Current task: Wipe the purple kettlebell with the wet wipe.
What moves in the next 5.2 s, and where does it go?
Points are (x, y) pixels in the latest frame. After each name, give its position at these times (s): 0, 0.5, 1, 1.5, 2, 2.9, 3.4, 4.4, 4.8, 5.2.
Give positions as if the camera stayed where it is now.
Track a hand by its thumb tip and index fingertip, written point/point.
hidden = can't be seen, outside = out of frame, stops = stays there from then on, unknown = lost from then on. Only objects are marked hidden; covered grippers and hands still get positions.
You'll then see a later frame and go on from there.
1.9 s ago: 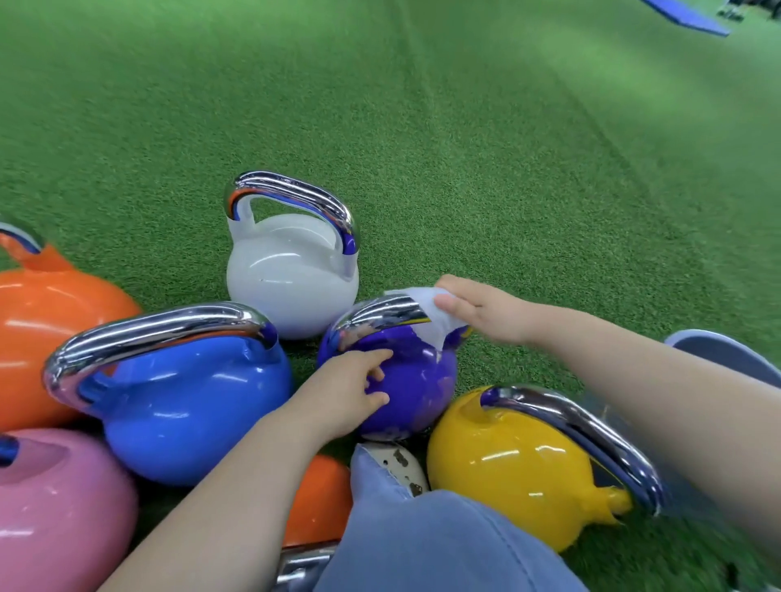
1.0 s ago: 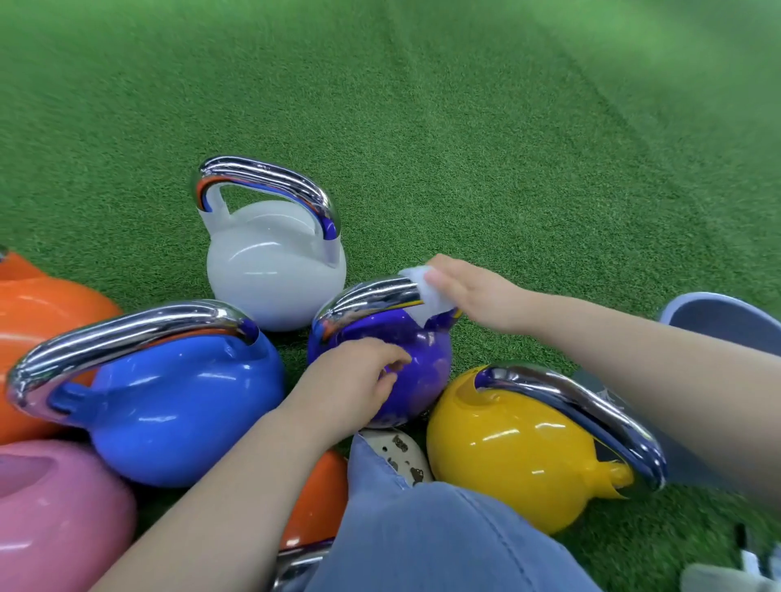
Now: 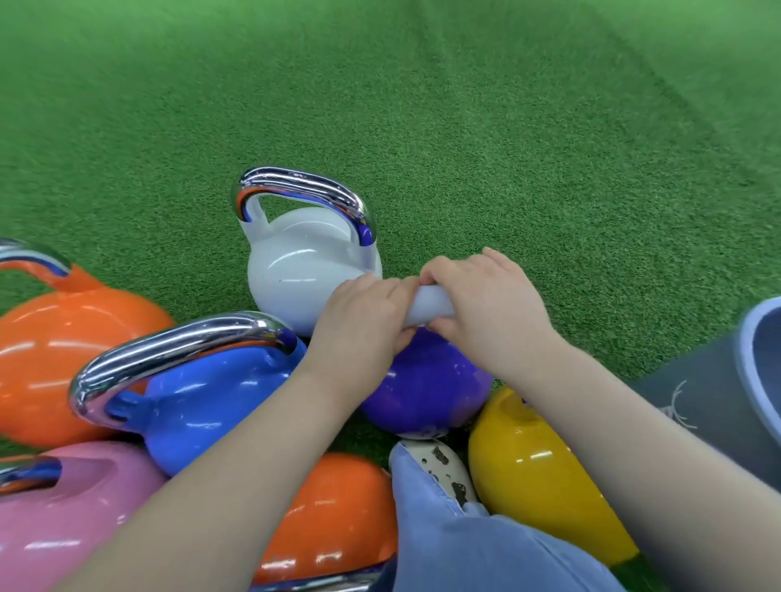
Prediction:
white wet wipe: (427, 304) (400, 316) (374, 326) (467, 297) (508, 303) (431, 312) (486, 300) (501, 295) (508, 305) (511, 316)

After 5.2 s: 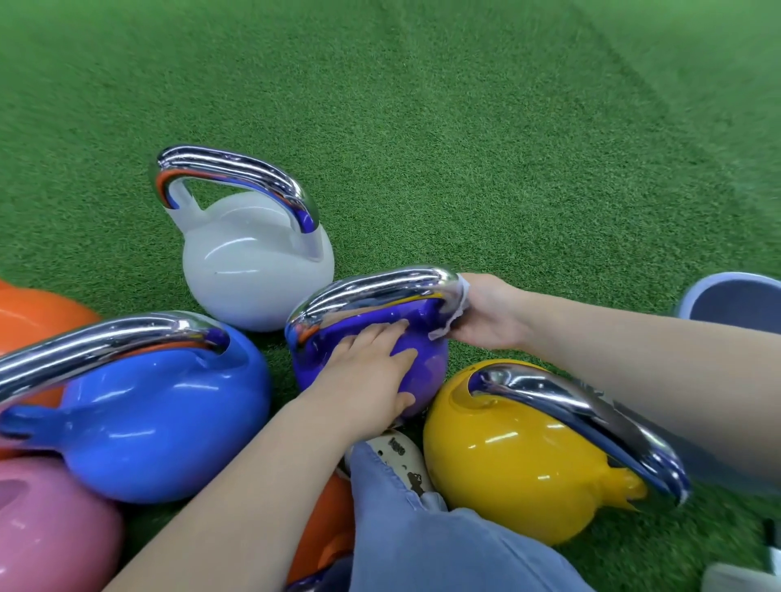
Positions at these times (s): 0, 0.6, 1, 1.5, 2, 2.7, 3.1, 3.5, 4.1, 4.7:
white wet wipe: (458, 303) (459, 295) (457, 284) (454, 315) (448, 308) (449, 296) (433, 289) (452, 300) (428, 285) (288, 342)
left hand: (418, 387)/(421, 338) (415, 387)/(420, 336) (414, 386)/(418, 338) (426, 371)/(458, 353) (443, 368)/(442, 306) (465, 342)/(459, 285) (459, 342)/(445, 292) (425, 373)/(425, 347) (371, 384)/(383, 344) (250, 300)/(260, 285)
right hand: (433, 288)/(412, 298) (435, 269)/(412, 278) (449, 273)/(424, 282) (428, 291)/(425, 317) (458, 286)/(438, 312) (437, 274)/(423, 286) (418, 272)/(405, 271) (418, 317)/(411, 311) (417, 292)/(409, 270) (310, 293)/(313, 309)

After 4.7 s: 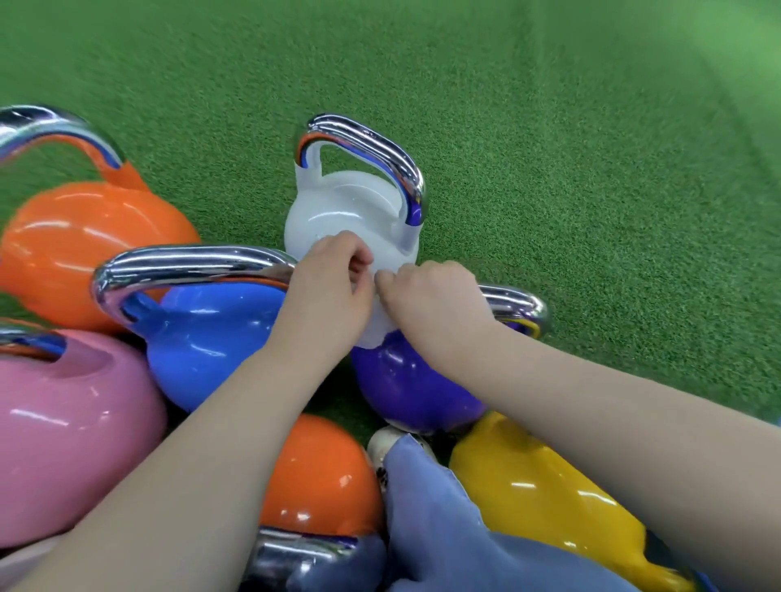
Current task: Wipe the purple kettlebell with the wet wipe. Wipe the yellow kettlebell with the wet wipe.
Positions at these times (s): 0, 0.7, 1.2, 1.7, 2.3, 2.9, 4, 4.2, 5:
white wet wipe: (376, 320) (452, 301) (389, 312) (402, 307) (540, 321) (499, 350) (645, 424) (628, 447) (545, 444)
left hand: (356, 270)/(370, 259) (445, 316)/(443, 267) (406, 331)/(405, 320) (400, 331)/(404, 335) (517, 333)/(514, 309) (510, 383)/(495, 371) (672, 356)/(636, 402) (606, 482)/(580, 373) (537, 405)/(527, 392)
right hand: (414, 282)/(406, 297) (435, 332)/(430, 268) (406, 288)/(400, 297) (413, 303)/(411, 292) (507, 344)/(510, 316) (564, 422)/(549, 362) (703, 391)/(709, 412) (684, 400)/(679, 411) (546, 440)/(555, 437)

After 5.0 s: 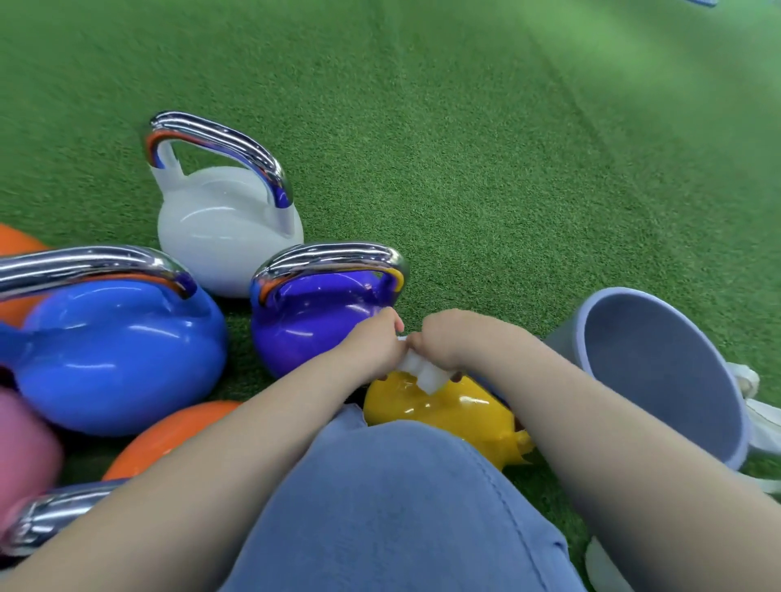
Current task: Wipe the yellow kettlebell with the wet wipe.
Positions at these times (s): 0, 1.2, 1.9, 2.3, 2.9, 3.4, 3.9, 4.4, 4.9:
white wet wipe: (422, 365) (419, 379) (428, 334) (413, 345) (445, 357) (442, 354) (432, 344) (487, 388) (440, 344)
left hand: (411, 336)/(404, 329) (374, 407)/(394, 371) (359, 371)/(374, 376) (360, 371)/(375, 373) (427, 357)/(441, 323) (431, 367)/(456, 331) (452, 373)/(456, 354) (484, 370)/(474, 367) (454, 393)/(459, 361)
right hand: (418, 360)/(430, 358) (411, 372)/(407, 358) (401, 377)/(394, 364) (433, 359)/(446, 359) (435, 370)/(448, 360) (428, 368)/(432, 362) (510, 341)/(473, 364) (538, 352)/(508, 380) (546, 344)/(512, 366)

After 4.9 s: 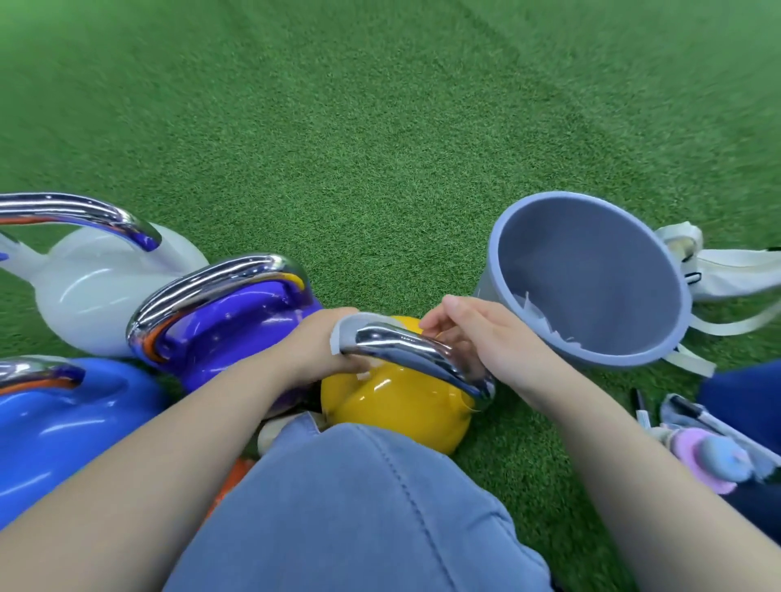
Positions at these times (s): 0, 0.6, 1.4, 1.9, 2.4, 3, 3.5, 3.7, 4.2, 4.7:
white wet wipe: (353, 330) (389, 343) (359, 346) (400, 357) (443, 371) (399, 350) (407, 340) (468, 374) (479, 382) (473, 411)
left hand: (379, 374)/(382, 337) (397, 358)/(395, 328) (303, 384)/(322, 358) (303, 331)/(336, 332) (343, 411)/(367, 334) (346, 405)/(358, 347) (365, 428)/(376, 371) (387, 443)/(400, 381) (429, 433)/(429, 410) (460, 472)/(467, 423)
right hand: (440, 295)/(418, 329) (386, 295)/(378, 297) (310, 335)/(335, 350) (359, 335)/(395, 352) (425, 332)/(447, 373) (402, 319)/(414, 330) (439, 310)/(422, 343) (473, 356)/(466, 362) (482, 363)/(476, 368) (482, 397)/(450, 398)

